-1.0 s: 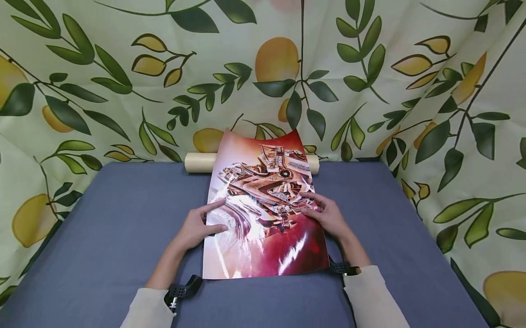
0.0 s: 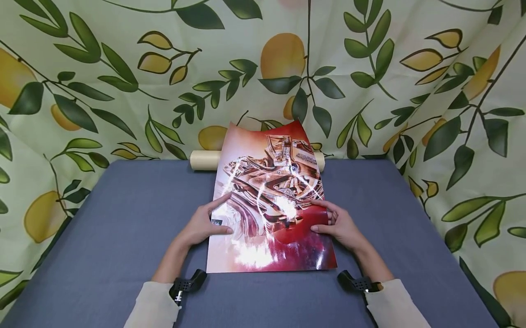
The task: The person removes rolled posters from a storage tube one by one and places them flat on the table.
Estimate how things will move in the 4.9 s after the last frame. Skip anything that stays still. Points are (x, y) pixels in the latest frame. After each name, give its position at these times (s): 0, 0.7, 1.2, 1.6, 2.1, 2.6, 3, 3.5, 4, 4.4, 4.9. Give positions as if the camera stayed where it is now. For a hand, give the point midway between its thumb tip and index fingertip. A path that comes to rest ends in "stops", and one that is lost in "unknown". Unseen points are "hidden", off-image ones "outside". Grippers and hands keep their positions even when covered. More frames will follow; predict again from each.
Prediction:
left hand: (234, 212) (232, 208) (230, 219) (233, 232) (232, 228) (230, 228) (230, 230) (236, 231) (237, 177) (240, 171) (239, 168)
right hand: (313, 216) (313, 224) (312, 222) (313, 223) (312, 232) (315, 230) (326, 204) (313, 164) stops

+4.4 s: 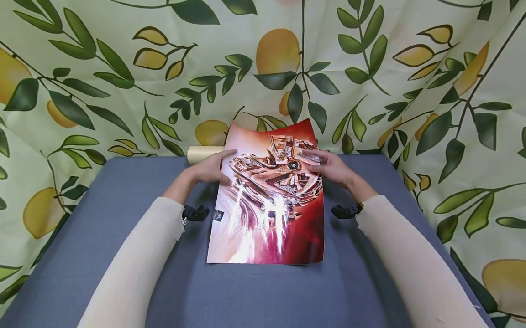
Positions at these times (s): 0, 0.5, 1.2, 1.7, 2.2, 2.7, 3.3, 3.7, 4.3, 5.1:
red poster with machine artwork: (269, 191) (269, 191) (270, 189) (271, 189) (266, 192) (271, 189) (274, 193) (276, 194) (278, 199) (273, 203)
left hand: (236, 166) (235, 163) (235, 160) (235, 160) (235, 163) (236, 162) (237, 159) (234, 153) (237, 149) (236, 147)
right hand: (308, 159) (310, 160) (313, 158) (314, 157) (304, 158) (309, 158) (312, 146) stops

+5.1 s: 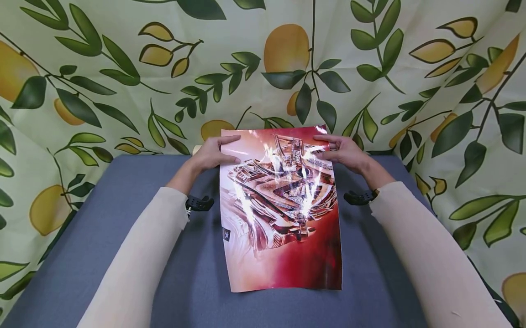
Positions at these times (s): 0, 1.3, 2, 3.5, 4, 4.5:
red poster with machine artwork: (279, 205) (276, 205) (281, 218) (277, 231) (278, 229) (279, 227)
left hand: (242, 147) (239, 145) (235, 165) (235, 182) stops
right hand: (320, 145) (323, 145) (322, 157) (316, 181) (313, 183) (317, 206)

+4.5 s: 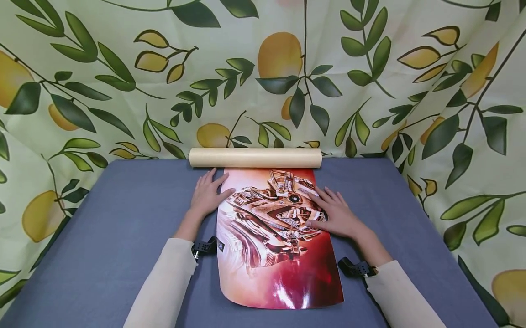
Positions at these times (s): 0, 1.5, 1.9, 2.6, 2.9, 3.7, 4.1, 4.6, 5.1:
red poster with machine artwork: (275, 230) (269, 214) stops
left hand: (232, 183) (229, 193) (227, 190) (227, 167) (250, 152) (262, 154) stops
right hand: (311, 208) (305, 193) (319, 180) (325, 159) (322, 153) (318, 156) (319, 158) (335, 156) (346, 150)

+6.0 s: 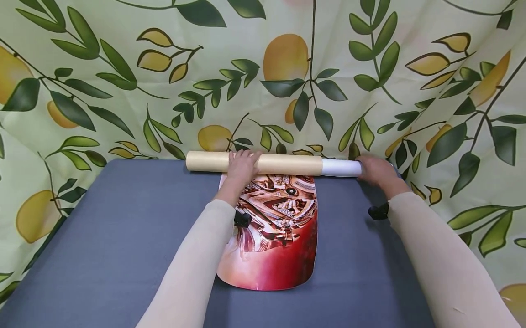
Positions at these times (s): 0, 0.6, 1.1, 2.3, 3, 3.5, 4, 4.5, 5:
cardboard storage tube: (254, 163) (254, 164) (254, 164) (222, 164) (223, 165) (250, 166) (260, 165) (209, 163) (209, 163)
race car poster: (345, 169) (360, 169) (368, 168) (373, 149) (374, 142) (345, 145) (343, 120) (377, 124) (328, 147)
left hand: (264, 160) (263, 161) (261, 161) (230, 161) (232, 162) (259, 162) (271, 158) (291, 162) (282, 183)
right hand: (361, 170) (325, 167) (344, 168) (354, 153) (359, 141) (344, 145) (348, 140) (343, 142) (316, 160)

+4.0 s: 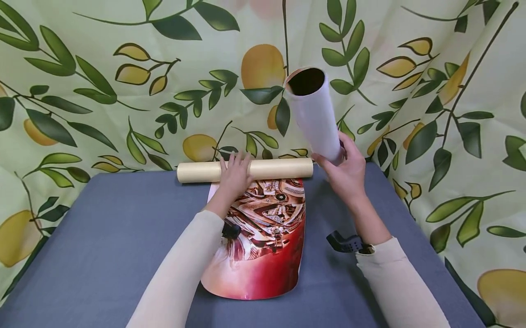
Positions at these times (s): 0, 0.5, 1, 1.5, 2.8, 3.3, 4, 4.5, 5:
cardboard storage tube: (245, 170) (191, 172) stops
race car poster: (320, 123) (351, 126) (308, 150) (289, 151) (268, 172) (268, 176) (267, 179) (266, 187) (264, 193)
left hand: (256, 163) (273, 166) (266, 187) (255, 184) (226, 174) (217, 177) (212, 178) (215, 178) (224, 185)
right hand: (326, 142) (320, 145) (297, 163) (292, 176) (301, 175) (318, 176) (319, 175) (320, 167) (311, 178)

